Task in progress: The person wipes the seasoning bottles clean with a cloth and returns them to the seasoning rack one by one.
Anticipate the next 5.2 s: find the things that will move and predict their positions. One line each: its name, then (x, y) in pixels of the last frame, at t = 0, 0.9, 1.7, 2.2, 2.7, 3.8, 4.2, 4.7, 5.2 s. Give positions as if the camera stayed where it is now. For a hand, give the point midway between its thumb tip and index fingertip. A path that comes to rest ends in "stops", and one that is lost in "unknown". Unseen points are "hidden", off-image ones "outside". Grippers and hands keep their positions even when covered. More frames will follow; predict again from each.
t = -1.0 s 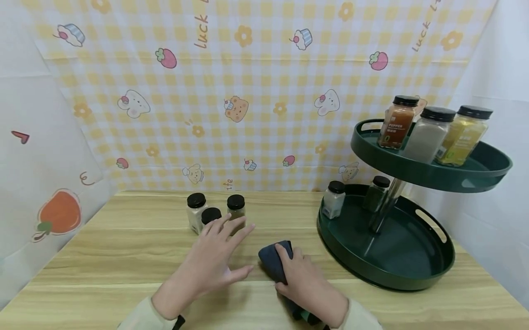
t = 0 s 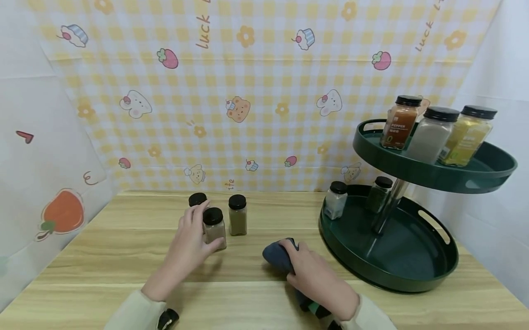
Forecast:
black-capped jar of beige seasoning: (215, 229) (214, 230) (229, 240) (243, 256) (252, 267) (250, 264) stops
folded dark blue cloth: (289, 269) (291, 262) (294, 255) (298, 245) (293, 248) (291, 247) stops
left hand: (212, 221) (211, 232) (226, 236) (247, 250) (259, 267) (259, 265) stops
right hand: (281, 261) (281, 256) (285, 249) (290, 235) (282, 239) stops

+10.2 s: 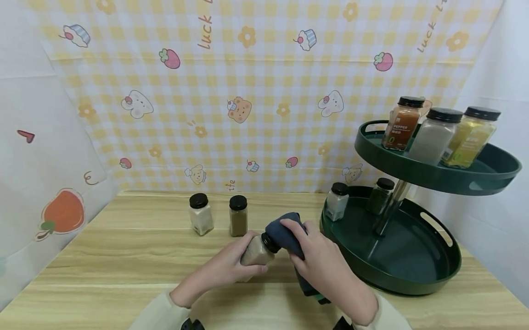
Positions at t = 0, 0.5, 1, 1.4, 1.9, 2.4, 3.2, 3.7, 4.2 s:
folded dark blue cloth: (293, 246) (294, 247) (291, 247) (295, 246) (290, 247) (295, 247) (298, 245) (286, 257) (283, 257)
left hand: (264, 254) (264, 256) (264, 254) (264, 256) (264, 256) (264, 256) (257, 245) (259, 248) (255, 246)
right hand: (283, 239) (284, 239) (281, 240) (285, 238) (280, 241) (285, 237) (288, 234) (272, 245) (272, 247)

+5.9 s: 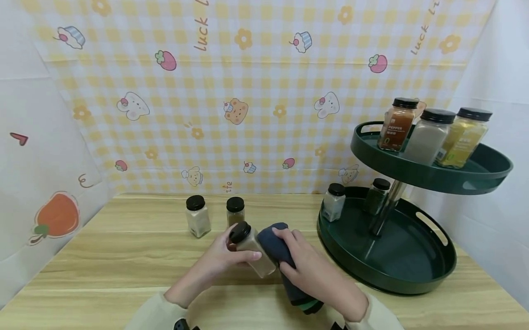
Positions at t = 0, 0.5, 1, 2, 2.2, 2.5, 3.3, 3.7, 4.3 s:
black-capped jar of beige seasoning: (253, 250) (257, 256) (256, 253) (258, 255) (256, 254) (257, 258) (256, 257) (257, 261) (257, 262)
folded dark blue cloth: (284, 261) (280, 258) (289, 267) (291, 269) (285, 263) (279, 260) (284, 265) (282, 268) (286, 274)
left hand: (254, 243) (259, 248) (257, 246) (257, 248) (257, 247) (260, 249) (258, 251) stops

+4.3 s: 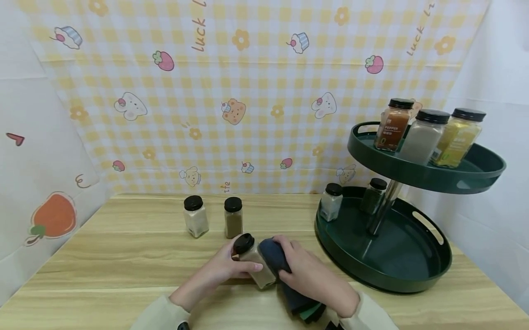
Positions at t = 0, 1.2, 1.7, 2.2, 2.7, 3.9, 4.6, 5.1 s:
folded dark blue cloth: (283, 273) (279, 267) (285, 266) (275, 256) (285, 266) (277, 256) (275, 256) (282, 262)
right hand: (272, 255) (267, 252) (281, 262) (269, 255) (282, 263) (271, 256) (269, 258) (281, 263)

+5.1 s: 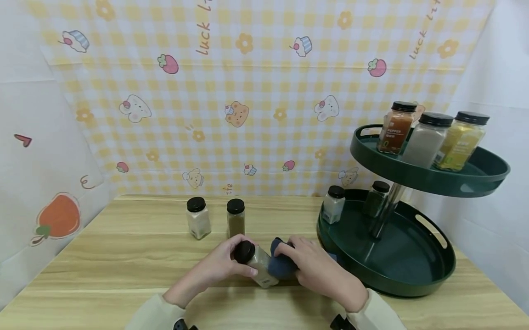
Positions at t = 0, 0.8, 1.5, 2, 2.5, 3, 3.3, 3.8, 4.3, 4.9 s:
right hand: (283, 265) (282, 266) (272, 260) (276, 262) (274, 263) (274, 262) (267, 258) (281, 265) (268, 260) (274, 262)

